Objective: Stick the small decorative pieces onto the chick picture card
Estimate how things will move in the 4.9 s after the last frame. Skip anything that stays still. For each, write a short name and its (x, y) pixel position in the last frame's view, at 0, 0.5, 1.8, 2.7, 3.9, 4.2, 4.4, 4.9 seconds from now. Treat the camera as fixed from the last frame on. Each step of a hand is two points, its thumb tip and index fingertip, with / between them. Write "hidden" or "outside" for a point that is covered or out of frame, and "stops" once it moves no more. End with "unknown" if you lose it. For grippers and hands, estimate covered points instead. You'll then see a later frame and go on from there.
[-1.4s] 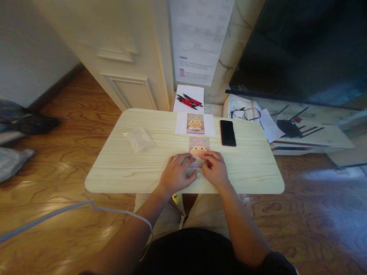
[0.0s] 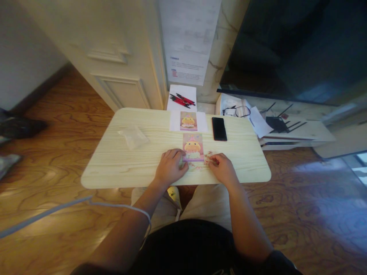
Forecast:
small pale pink piece: hidden (200, 166) (189, 155) (213, 161) hidden hidden hidden hidden
right hand: (210, 162)/(209, 159) (200, 169)/(199, 167) (193, 156)/(190, 155) (215, 163)/(214, 162) (210, 157)/(208, 157) stops

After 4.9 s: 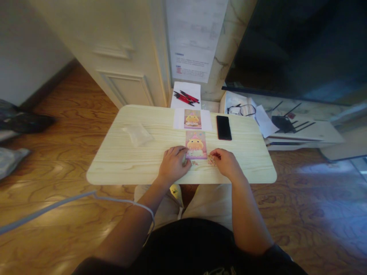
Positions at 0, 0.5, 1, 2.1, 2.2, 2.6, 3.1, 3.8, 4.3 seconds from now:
small pale pink piece: (210, 157) (205, 155) (191, 153) (195, 152) stops
right hand: (214, 157)/(210, 156) (210, 156)/(206, 155) (196, 154)/(190, 153) (199, 152)/(196, 151) stops

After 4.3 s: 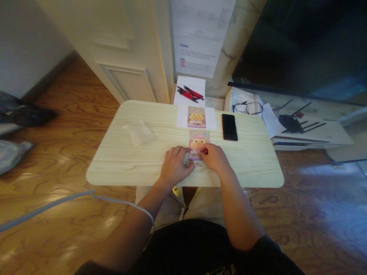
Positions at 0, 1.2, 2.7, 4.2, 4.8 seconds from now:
small pale pink piece: (198, 153) (200, 156) (207, 154) hidden hidden
right hand: (201, 153)/(201, 152) (205, 157)/(201, 154) (210, 156)/(207, 154) (222, 163)/(222, 163) (221, 162)/(222, 163)

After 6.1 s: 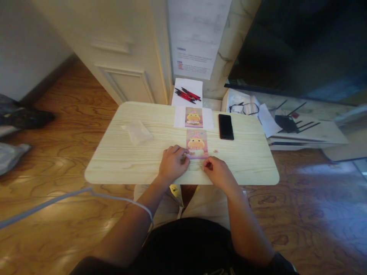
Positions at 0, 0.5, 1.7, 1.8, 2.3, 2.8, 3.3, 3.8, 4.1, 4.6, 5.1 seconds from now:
small pink and white piece: (215, 152) (216, 152) (197, 149) (197, 149) (199, 152) (199, 152) (197, 152) (197, 152) (203, 151) (217, 157) (224, 159)
right hand: (205, 167)/(204, 167) (218, 153)/(218, 149) (201, 151)/(194, 148) (203, 151)/(195, 148) (201, 153)/(202, 153) (200, 153)/(199, 151) (199, 153)/(199, 154) (199, 151)/(199, 153) (202, 151)/(202, 152) (218, 155)/(218, 157) (226, 160)/(224, 158)

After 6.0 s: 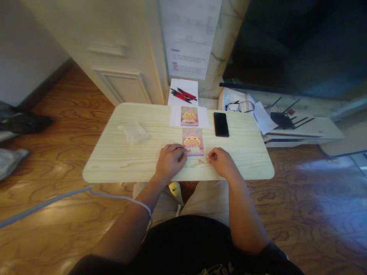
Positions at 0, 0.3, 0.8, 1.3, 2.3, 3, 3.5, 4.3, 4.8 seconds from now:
small pink and white piece: (209, 157) (204, 152) (196, 148) stops
right hand: (210, 158)/(209, 158) (207, 152)/(205, 151) (198, 149)/(194, 148) (195, 149)/(191, 149) stops

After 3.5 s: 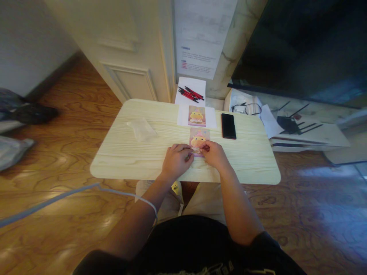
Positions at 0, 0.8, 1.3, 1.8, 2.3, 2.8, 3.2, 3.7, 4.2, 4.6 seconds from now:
small pink and white piece: (200, 150) (200, 150) (201, 150) (207, 150) (216, 154) hidden hidden hidden hidden hidden
small pale pink piece: hidden hidden hidden hidden hidden hidden (221, 160) (220, 161) (221, 157) (202, 151)
right hand: (202, 151)/(200, 149) (202, 151)/(199, 149) (202, 151)/(199, 149) (209, 152)/(207, 149) (218, 155)/(216, 153) (226, 154)/(224, 152) (223, 155)/(222, 154) (221, 164)/(221, 164) (222, 156)/(219, 155) (202, 152)/(200, 149)

